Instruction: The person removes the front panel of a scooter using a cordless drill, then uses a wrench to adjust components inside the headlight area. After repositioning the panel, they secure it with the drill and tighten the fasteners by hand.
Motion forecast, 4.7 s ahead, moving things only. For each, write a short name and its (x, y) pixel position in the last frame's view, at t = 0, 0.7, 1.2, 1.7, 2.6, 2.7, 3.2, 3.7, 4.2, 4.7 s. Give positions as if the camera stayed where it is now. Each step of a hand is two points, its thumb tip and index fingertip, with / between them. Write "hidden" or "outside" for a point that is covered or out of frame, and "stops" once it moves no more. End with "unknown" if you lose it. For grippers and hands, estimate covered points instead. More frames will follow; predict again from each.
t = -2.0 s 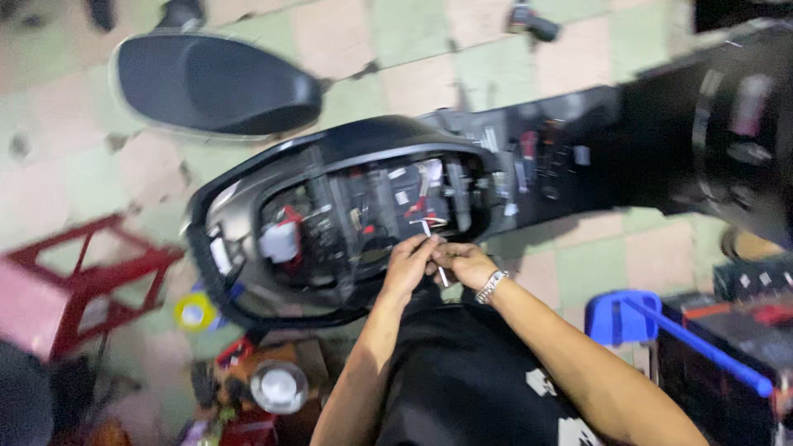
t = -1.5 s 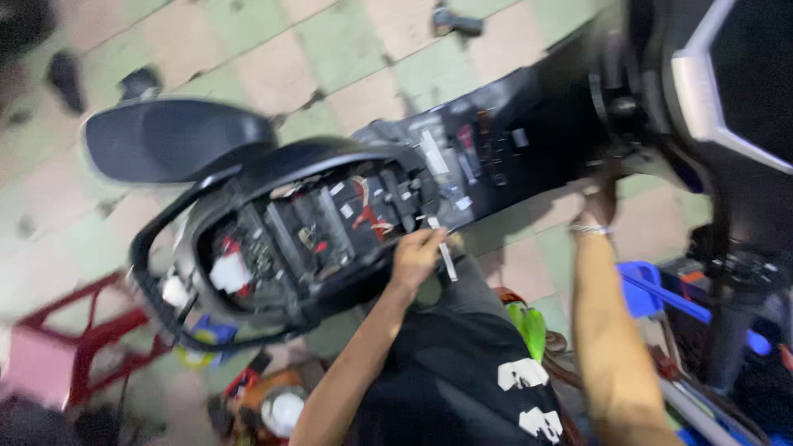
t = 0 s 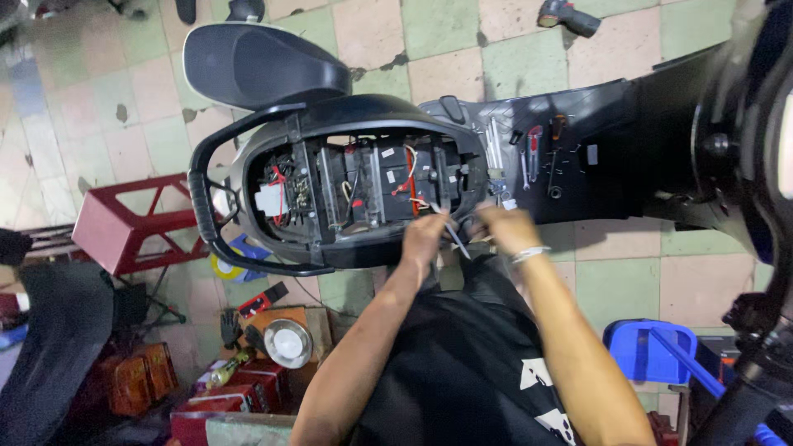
silver L-shaped hex key: (456, 238) (337, 202) hidden hidden hidden hidden hidden hidden hidden hidden
small silver wrench: hidden hidden hidden hidden hidden hidden hidden hidden (735, 212) (720, 180)
left hand: (446, 214)/(454, 226) (343, 207)/(350, 198) (345, 197)/(352, 191) (362, 193)/(371, 187) (500, 241)/(506, 248) (500, 244)/(505, 253) (514, 223)/(511, 223) (521, 221)/(520, 231) (586, 261)/(584, 265) (618, 286)/(618, 285)
right hand: (483, 213)/(476, 221) (348, 201)/(360, 211) (349, 206)/(366, 210) (376, 205)/(391, 208) (691, 225)/(684, 215) (663, 224)/(657, 219) (600, 314)/(595, 309) (641, 358)/(637, 351) (756, 251)/(743, 240) (717, 180)/(704, 177)

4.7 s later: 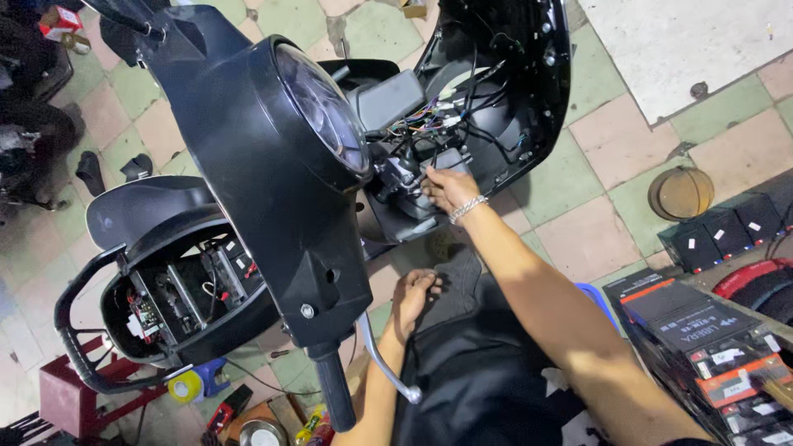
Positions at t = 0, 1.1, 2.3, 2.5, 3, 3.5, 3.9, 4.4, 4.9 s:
silver L-shaped hex key: hidden hidden hidden hidden hidden (321, 213) (321, 213) (355, 208) (271, 239)
left hand: (431, 278)/(435, 276) (488, 240)/(486, 238) (410, 196)/(409, 199) (409, 191)/(410, 193) (455, 258)/(453, 253) (346, 279)/(350, 279) (360, 249)/(362, 249) (376, 214)/(377, 218) (322, 254)/(327, 255)
right hand: (426, 171)/(424, 171) (417, 196)/(418, 195) (416, 186)/(416, 186) (418, 180)/(414, 178) (442, 212)/(444, 206) (389, 296)/(392, 291) (388, 278)/(387, 279) (410, 327)/(410, 324) (336, 257)/(342, 251)

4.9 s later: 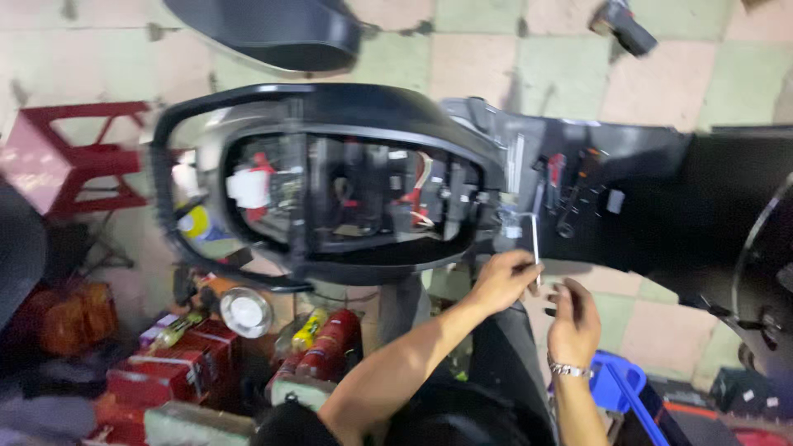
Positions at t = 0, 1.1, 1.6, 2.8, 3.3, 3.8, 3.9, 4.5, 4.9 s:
silver L-shaped hex key: (535, 243) hidden hidden (577, 339) (595, 337) hidden hidden hidden hidden
left hand: (537, 269)/(534, 269) (348, 207)/(359, 201) (355, 204)/(365, 198) (546, 319)/(550, 327) (559, 318)/(561, 326) (517, 261)/(517, 262) (521, 243)/(519, 244) (539, 321)/(541, 325) (614, 352)/(615, 355)
right hand: (564, 291)/(563, 282) (333, 216)/(348, 217) (338, 215)/(351, 214) (691, 334)/(709, 320) (693, 295)/(697, 293) (553, 299)/(542, 294) (527, 308)/(524, 300) (556, 346)/(551, 338) (666, 374)/(656, 361)

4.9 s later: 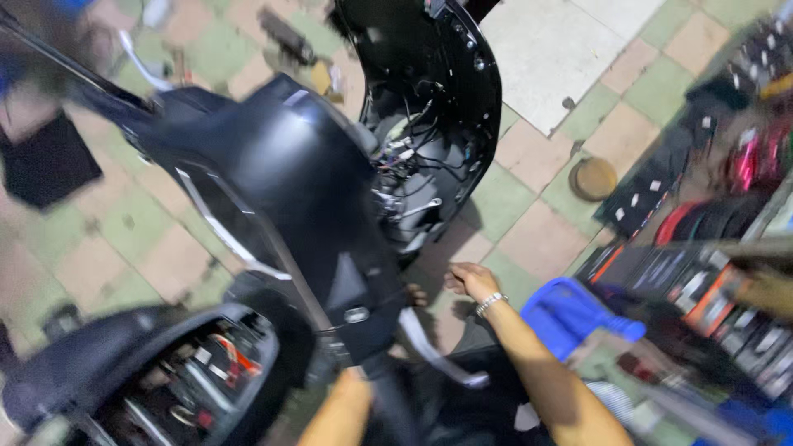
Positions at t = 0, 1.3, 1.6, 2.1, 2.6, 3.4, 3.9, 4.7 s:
small silver wrench: (419, 209) (427, 224) (423, 290) hidden hidden hidden hidden hidden
black scooter front panel: (440, 87) (440, 87) (440, 87) (440, 87) (440, 87) (353, 61) (349, 57) (370, 87)
left hand: (410, 292)/(417, 292) (458, 226)/(463, 224) (422, 284)/(432, 280) (365, 282)/(367, 282) (432, 192)/(428, 195) (364, 207)/(360, 216) (343, 222)/(351, 224) (422, 121)/(410, 136)
right hand: (455, 268)/(450, 267) (481, 194)/(477, 196) (460, 242)/(460, 243) (441, 229)/(438, 226) (450, 140)/(441, 149) (288, 10)/outside (297, 25)/(263, 16) (259, 51)/(283, 61)

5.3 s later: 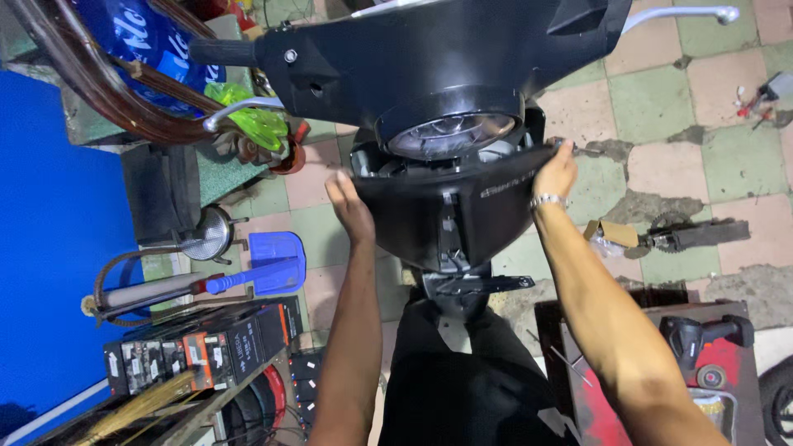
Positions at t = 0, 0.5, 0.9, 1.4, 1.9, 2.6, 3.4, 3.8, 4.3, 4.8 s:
black scooter front panel: (449, 213) (450, 210) (448, 220) (451, 222) (465, 193) (479, 223) (488, 224) (488, 223) (478, 224) (474, 189)
left hand: (338, 178)/(348, 176) (345, 147)/(356, 148) (336, 144)/(350, 137) (336, 141)/(354, 149) (394, 246)/(401, 260) (390, 190)/(412, 191) (419, 194)/(422, 192) (422, 199)/(419, 196) (409, 192)/(410, 190) (384, 224)/(390, 222)
right hand: (572, 134)/(549, 148) (566, 99)/(547, 131) (558, 104)/(544, 123) (561, 88)/(545, 96) (497, 269)/(499, 278) (382, 258)/(373, 233) (393, 265)/(395, 244) (396, 270)/(399, 252) (392, 267)/(390, 251) (402, 270)/(402, 260)

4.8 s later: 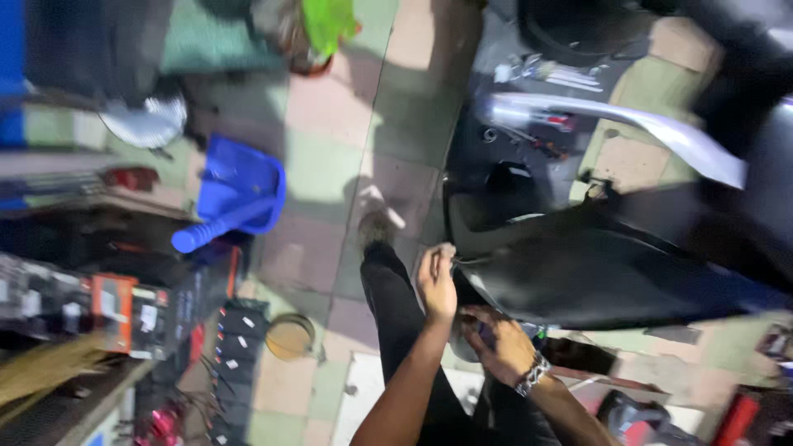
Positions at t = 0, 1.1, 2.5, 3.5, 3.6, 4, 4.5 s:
black scooter front panel: (607, 287) (592, 327) (688, 347) (688, 347) (688, 347) hidden hidden
left hand: (444, 247)/(448, 245) (540, 346)/(539, 333) (477, 356)/(477, 348) (577, 341)/(573, 336) (580, 306)/(575, 302) (523, 207)/(518, 205) (458, 189)/(455, 186)
right hand: (466, 332)/(462, 312) (523, 243)/(504, 237) (505, 343)/(516, 327) (574, 343)/(569, 334) (581, 307)/(576, 302) (565, 243)/(561, 238) (558, 224)/(581, 236)

